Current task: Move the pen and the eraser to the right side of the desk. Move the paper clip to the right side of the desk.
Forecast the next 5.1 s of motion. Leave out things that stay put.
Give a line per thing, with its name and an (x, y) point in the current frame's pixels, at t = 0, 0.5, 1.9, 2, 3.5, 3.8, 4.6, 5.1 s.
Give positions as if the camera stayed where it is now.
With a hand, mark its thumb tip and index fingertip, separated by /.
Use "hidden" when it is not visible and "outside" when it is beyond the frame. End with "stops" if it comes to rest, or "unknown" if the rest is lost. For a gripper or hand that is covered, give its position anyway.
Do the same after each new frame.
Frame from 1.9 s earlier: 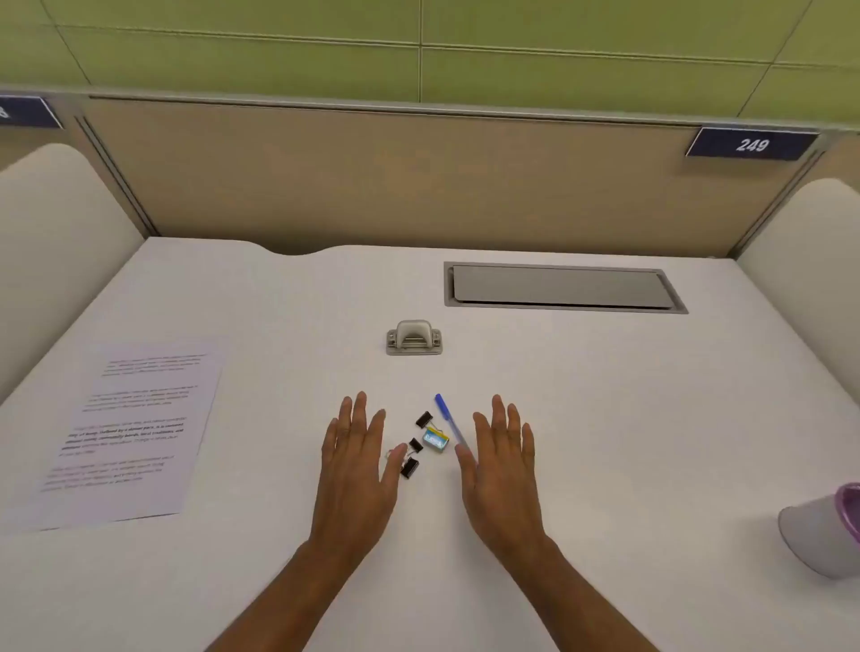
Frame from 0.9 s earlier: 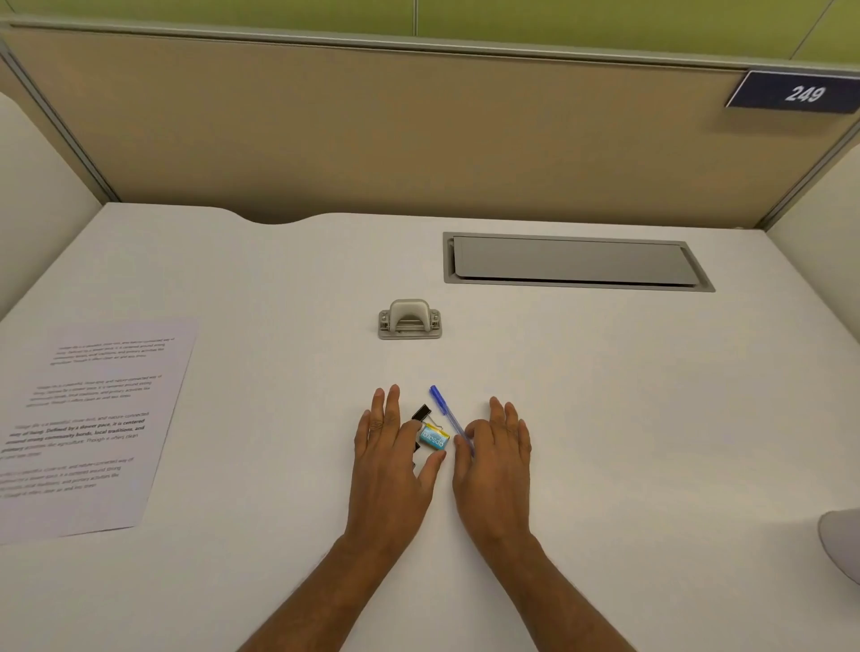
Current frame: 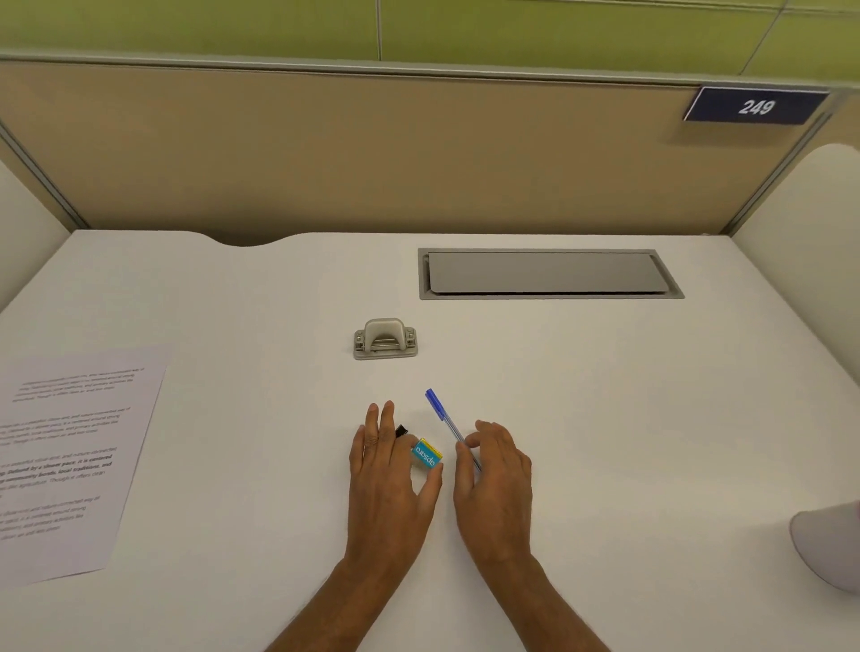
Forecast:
blue ballpoint pen: (456, 430) (582, 406) (750, 355) (746, 358) (727, 375) stops
eraser in blue and yellow sleeve: (426, 453) (515, 414) (673, 363) (677, 364) (702, 375) stops
black binder clip: (384, 492) (384, 492) (384, 492) (384, 492) (384, 492) (382, 490) (376, 485) (375, 471)
left hand: (438, 466)/(415, 443) (523, 427)/(507, 407) (684, 363)/(658, 339) (689, 365)/(662, 340) (605, 389)/(558, 352) (444, 445)/(403, 413) (388, 492)/(380, 464) (382, 478)/(382, 455)
right hand: (457, 452)/(463, 446) (583, 427)/(586, 424) (767, 372)/(771, 372) (765, 375)/(768, 377) (635, 363)/(640, 333) (506, 421)/(504, 388) (410, 465)/(389, 449) (411, 454)/(396, 431)

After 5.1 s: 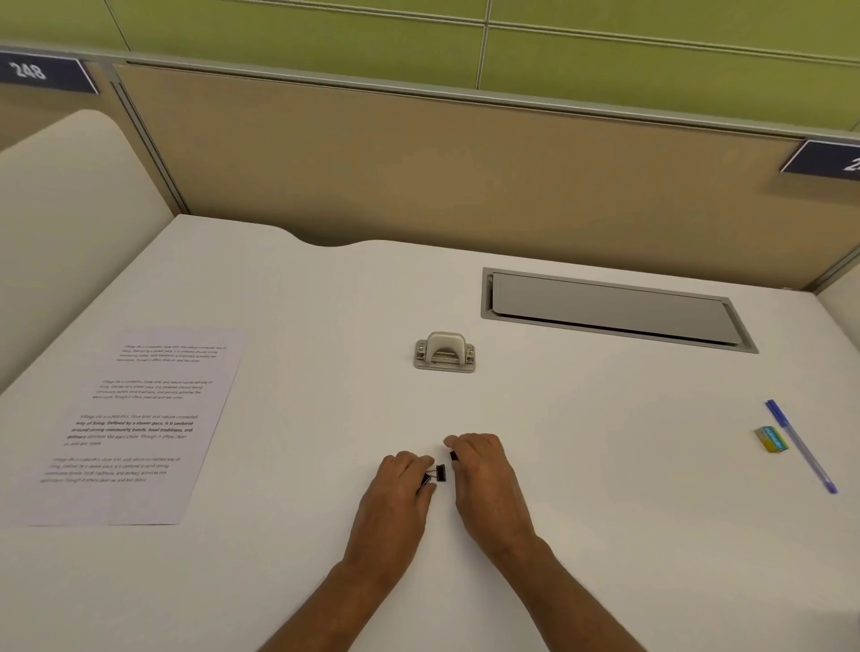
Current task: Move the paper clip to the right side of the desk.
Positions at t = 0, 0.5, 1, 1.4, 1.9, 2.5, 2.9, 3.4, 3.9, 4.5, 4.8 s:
black binder clip: (453, 456) (464, 459) (458, 478) (462, 480) (489, 482) (719, 472) (814, 472) hidden hidden hidden hidden
small black binder clip: (439, 473) (445, 471) (447, 472) (451, 473) (480, 475) (706, 460) (807, 463) (805, 465) (795, 464) stops
black binder clip: (426, 480) hidden hidden hidden hidden hidden hidden hidden hidden hidden (742, 406)
left hand: (431, 487)/(433, 465) (442, 468)/(441, 464) (435, 473)/(435, 475) (428, 489)/(431, 466) (429, 490)/(441, 470) (566, 461)/(596, 443) (663, 438)/(696, 423) (684, 422)/(712, 408) (712, 433)/(728, 411) (763, 480)/(759, 435) (769, 405)/(758, 380)
right hand: (461, 469)/(448, 444) (468, 461)/(455, 439) (452, 483)/(435, 466) (456, 478)/(444, 458) (484, 481)/(476, 456) (710, 471)/(707, 442) (812, 474)/(809, 450) (812, 472)/(817, 449) (785, 475)/(802, 451) (791, 449)/(811, 434) (785, 428)/(796, 418)

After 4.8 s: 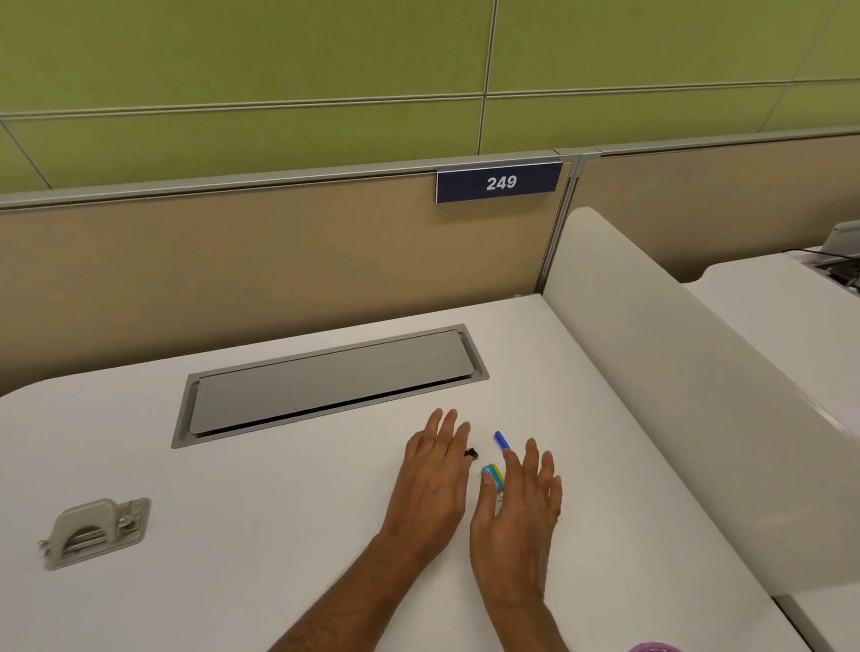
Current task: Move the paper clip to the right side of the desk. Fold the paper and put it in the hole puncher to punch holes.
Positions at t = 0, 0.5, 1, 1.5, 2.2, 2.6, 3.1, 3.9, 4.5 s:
left hand: (469, 455)/(465, 423) (346, 506)/(319, 429) outside outside outside outside outside outside outside
right hand: (489, 475)/(505, 454) (411, 494)/(451, 452) outside/(161, 542) outside outside outside outside outside outside

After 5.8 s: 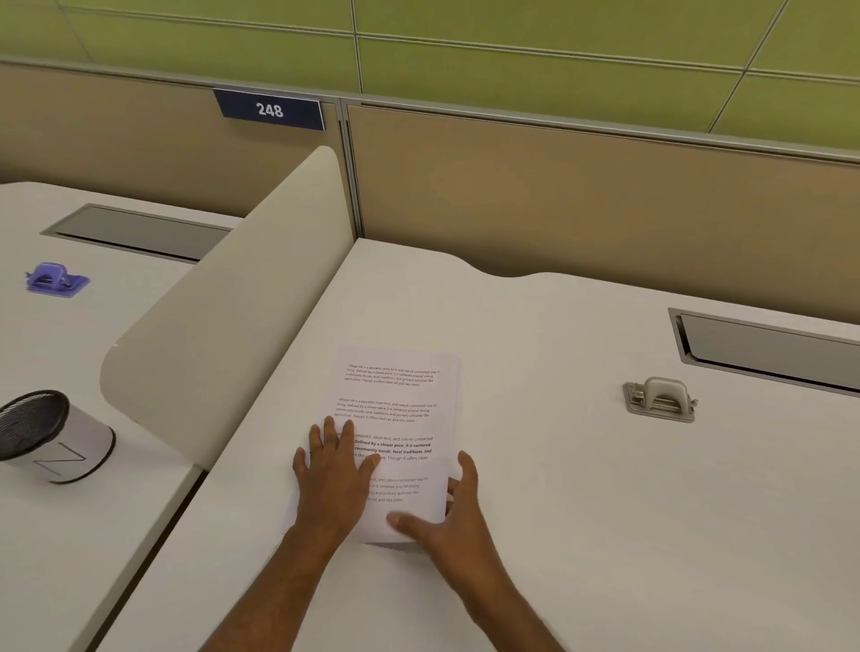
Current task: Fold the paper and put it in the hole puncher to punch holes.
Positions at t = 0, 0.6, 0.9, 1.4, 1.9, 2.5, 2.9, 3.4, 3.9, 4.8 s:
printed sheet of paper: (382, 445) (383, 446) (419, 449) (512, 460) (589, 488) (743, 560) (805, 557) (791, 524) (743, 524) (731, 510)
left hand: (373, 448)/(344, 416) (374, 447)/(344, 415) (384, 426)/(358, 400) (437, 411)/(433, 400) (493, 425)/(490, 442) (621, 469)/(626, 488) (662, 476)/(654, 486) (664, 503)/(655, 488) (619, 492)/(611, 475) (601, 457)/(600, 460)
right hand: (392, 515)/(454, 449) (445, 454)/(432, 452) (473, 468)/(460, 462) (557, 495)/(544, 484) (640, 533)/(623, 520) (792, 575)/(765, 559) (817, 580)/(809, 560) (794, 565)/(795, 549) (832, 589)/(816, 557) (800, 510)/(791, 515)

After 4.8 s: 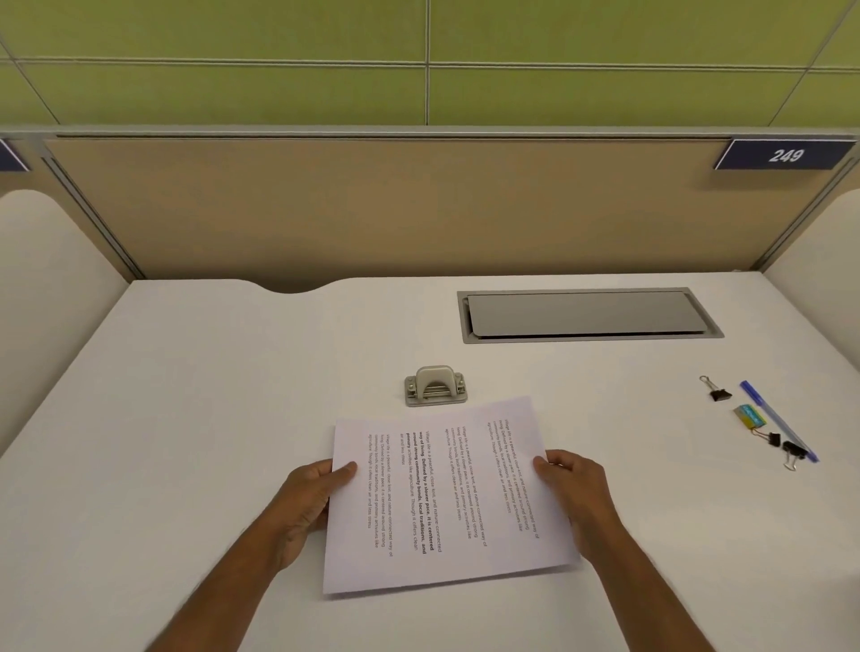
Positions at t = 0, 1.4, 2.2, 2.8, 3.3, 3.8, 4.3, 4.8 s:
printed sheet of paper: (443, 492) (443, 483) (445, 477) (442, 472) (441, 468) (445, 469) (442, 464) (442, 459)
left hand: (356, 467)/(363, 468) (348, 437)/(360, 440) (350, 435)/(359, 440) (351, 429)/(359, 435) (352, 425)/(360, 431) (351, 430)/(359, 433) (348, 424)/(354, 429) (348, 418)/(356, 424)
right hand: (538, 464)/(530, 471) (516, 413)/(523, 423) (515, 409)/(529, 418) (514, 407)/(529, 416) (513, 405)/(528, 413) (516, 401)/(531, 410) (512, 397)/(526, 405) (512, 387)/(525, 403)

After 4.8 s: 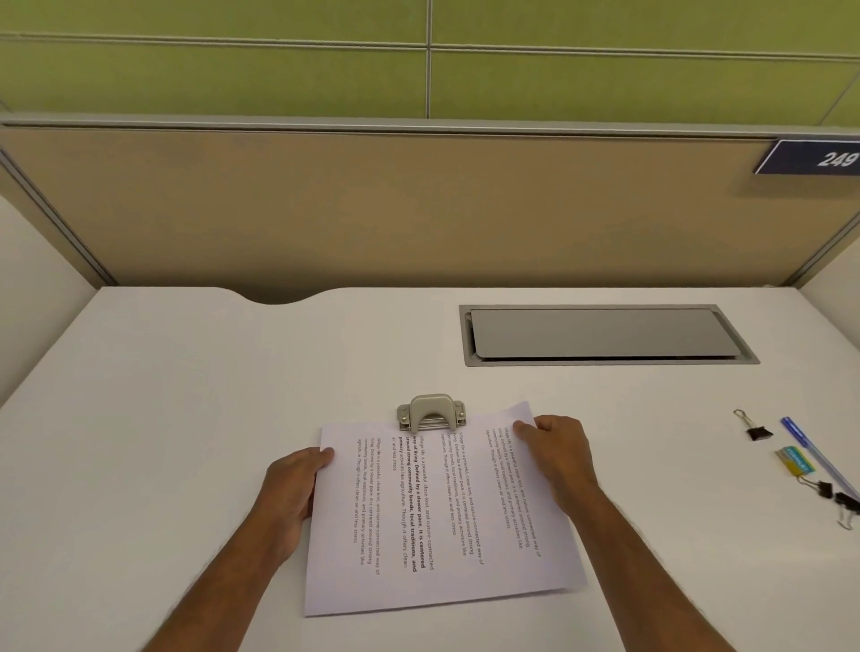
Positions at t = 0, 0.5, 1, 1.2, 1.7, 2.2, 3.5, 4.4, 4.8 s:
left hand: (330, 456)/(339, 461) (331, 449)/(336, 445) (351, 458)/(346, 423) (369, 464)/(370, 426) (369, 463)/(370, 426) (370, 467)/(375, 428) (368, 470)/(373, 432) (370, 467)/(373, 432) (363, 462)/(367, 431)
right hand: (521, 423)/(536, 442) (521, 421)/(525, 436) (517, 417)/(536, 403) (473, 386)/(481, 377) (407, 359)/(412, 340) (397, 365)/(408, 342) (562, 509)/(595, 495) (514, 565)/(514, 569) (504, 588)/(506, 585)

